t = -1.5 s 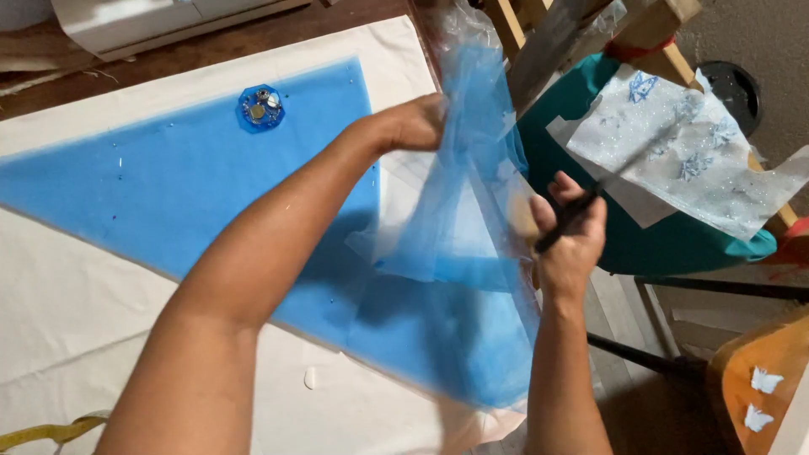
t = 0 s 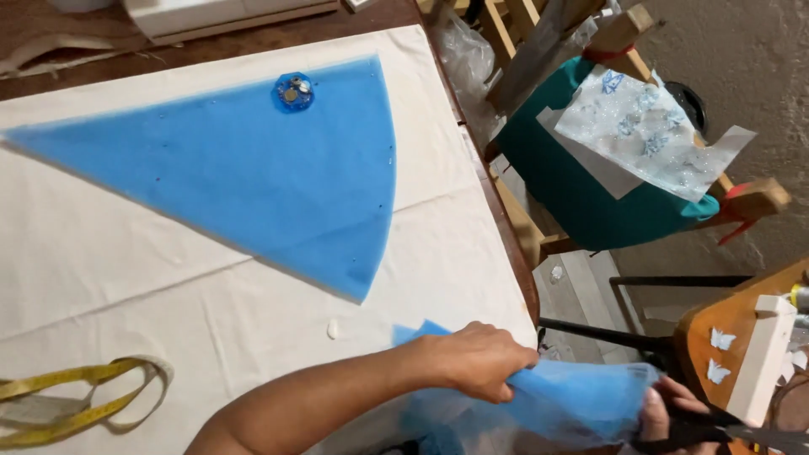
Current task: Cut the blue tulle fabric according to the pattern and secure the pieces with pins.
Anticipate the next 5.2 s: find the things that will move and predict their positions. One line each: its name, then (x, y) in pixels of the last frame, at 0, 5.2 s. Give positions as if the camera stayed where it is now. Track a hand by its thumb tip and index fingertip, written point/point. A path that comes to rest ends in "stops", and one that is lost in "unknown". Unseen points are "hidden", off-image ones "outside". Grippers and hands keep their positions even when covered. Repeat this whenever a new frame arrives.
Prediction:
black-handled scissors: (720, 430) (189, 346)
loose blue tulle offcut: (544, 398) outside
left hand: (505, 390)/(512, 380) (6, 312)/(41, 279)
right hand: (652, 392)/(675, 400) (169, 361)/(181, 389)

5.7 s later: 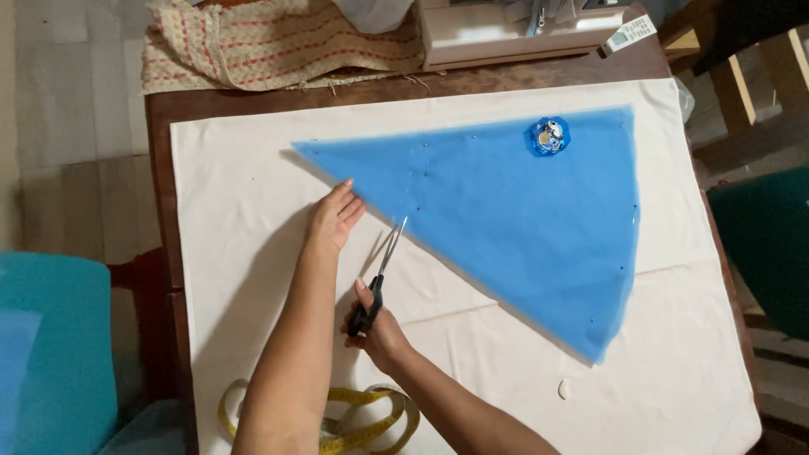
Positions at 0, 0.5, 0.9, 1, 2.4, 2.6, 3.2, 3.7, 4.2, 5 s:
black-handled scissors: (378, 282) (377, 256) (374, 253) (376, 251) (405, 227) (408, 225) (412, 213) (419, 200) (419, 207) (418, 181)
left hand: (352, 181)/(350, 185) (385, 194)/(367, 198) (382, 196)/(365, 196) stops
right hand: (358, 281)/(352, 309) (360, 254)/(350, 287) (359, 251)/(350, 289) (359, 251)/(350, 289) (391, 227)/(387, 272) (395, 225)/(393, 270) (399, 209)/(399, 253) (407, 199)/(413, 240) (407, 209)/(414, 247) (406, 182)/(415, 217)

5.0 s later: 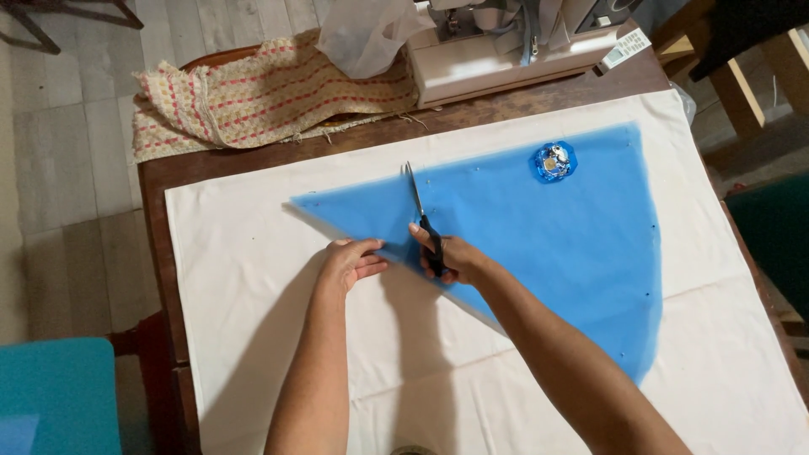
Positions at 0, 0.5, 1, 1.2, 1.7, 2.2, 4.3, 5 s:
black-handled scissors: (423, 221) (427, 228) (473, 407) (490, 416) stops
blue octagonal pin box: (554, 162) (554, 162) (554, 162) (554, 162) (554, 162) (554, 162) (501, 248) (462, 352)
small blue tulle triangle: hidden hidden (360, 217) (339, 290) outside outside (450, 448) (319, 290)
large folded blue tulle wedge: (531, 238) (533, 238) (550, 242) stops
left hand: (385, 242)/(372, 242) (386, 241)/(372, 243) (353, 234)/(342, 236) (341, 308)/(325, 320) outside outside outside/(437, 445) (343, 268)/(317, 238)
right hand: (411, 223)/(424, 257) (413, 238)/(427, 271) (492, 448)/(497, 411) (506, 453)/(510, 417) outside outside (512, 274)/(512, 275) (437, 218)/(439, 214)

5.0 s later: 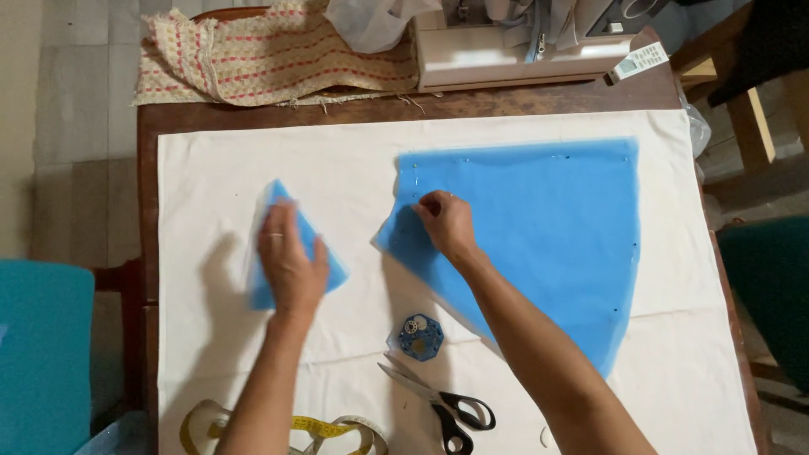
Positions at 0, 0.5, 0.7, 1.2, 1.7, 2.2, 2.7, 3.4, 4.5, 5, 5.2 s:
left hand: (317, 241)/(292, 207) (404, 254)/(400, 240) (403, 242)/(398, 234) (397, 232)/(395, 231) (401, 225)/(403, 228) (399, 218)/(398, 216) (396, 224)/(395, 219) (394, 229)/(388, 218) (413, 342)/(419, 333) (471, 409)/(477, 401) (535, 452)/(542, 429)
right hand: (420, 208)/(423, 204) (412, 197)/(419, 198) (420, 181)/(425, 181) (418, 170)/(419, 177) (444, 196)/(456, 193) (468, 161)/(462, 159) (565, 164)/(558, 157) (584, 183)/(584, 169) (445, 358)/(444, 357) (575, 412)/(584, 394) (585, 383)/(587, 370)

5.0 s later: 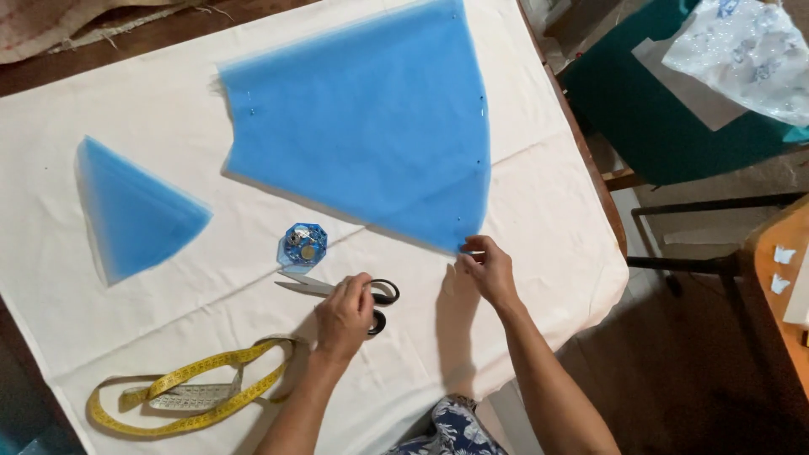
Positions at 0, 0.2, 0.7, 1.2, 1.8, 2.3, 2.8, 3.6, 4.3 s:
left hand: (368, 287)/(371, 278) (433, 301)/(433, 280) (486, 273)/(457, 237) (485, 271)/(455, 239) (490, 235)/(461, 217) (498, 172)/(476, 142) (491, 173)/(473, 141) (493, 172)/(473, 140) (479, 214)/(447, 186)
right hand: (462, 259)/(467, 242) (468, 234)/(468, 223) (456, 216)/(447, 217) (448, 223)/(450, 223) (489, 148)/(483, 140) (477, 104)/(476, 104) (477, 101)/(477, 100) (474, 93)/(475, 96) (493, 88)/(497, 87)

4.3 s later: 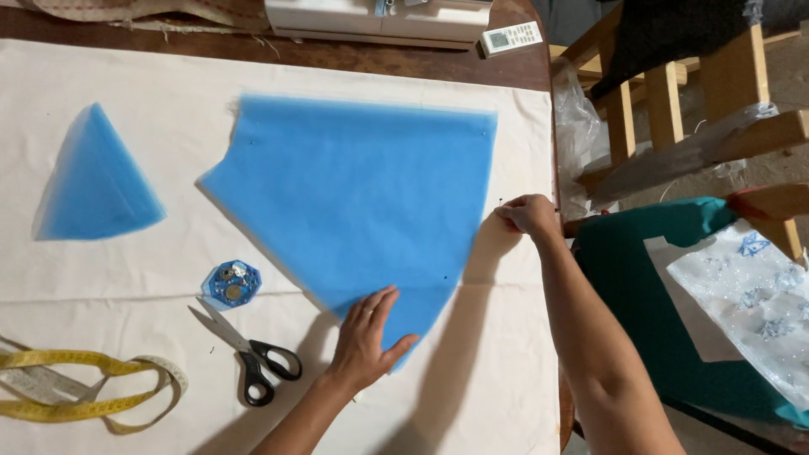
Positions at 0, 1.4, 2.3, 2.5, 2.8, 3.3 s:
blue octagonal pin box: (233, 283) (233, 283) (228, 283) (189, 277) (72, 279) (2, 317)
left hand: (414, 335)/(397, 292) (377, 388)/(378, 382) (262, 293)/(218, 267) (227, 285)/(177, 261) (122, 278)/(62, 271) (217, 320)/(194, 329)
right hand: (499, 211)/(505, 211) (384, 398)/(398, 394) (425, 396)/(435, 418) (429, 398)/(429, 412) (429, 398)/(431, 416) (424, 399)/(434, 421)

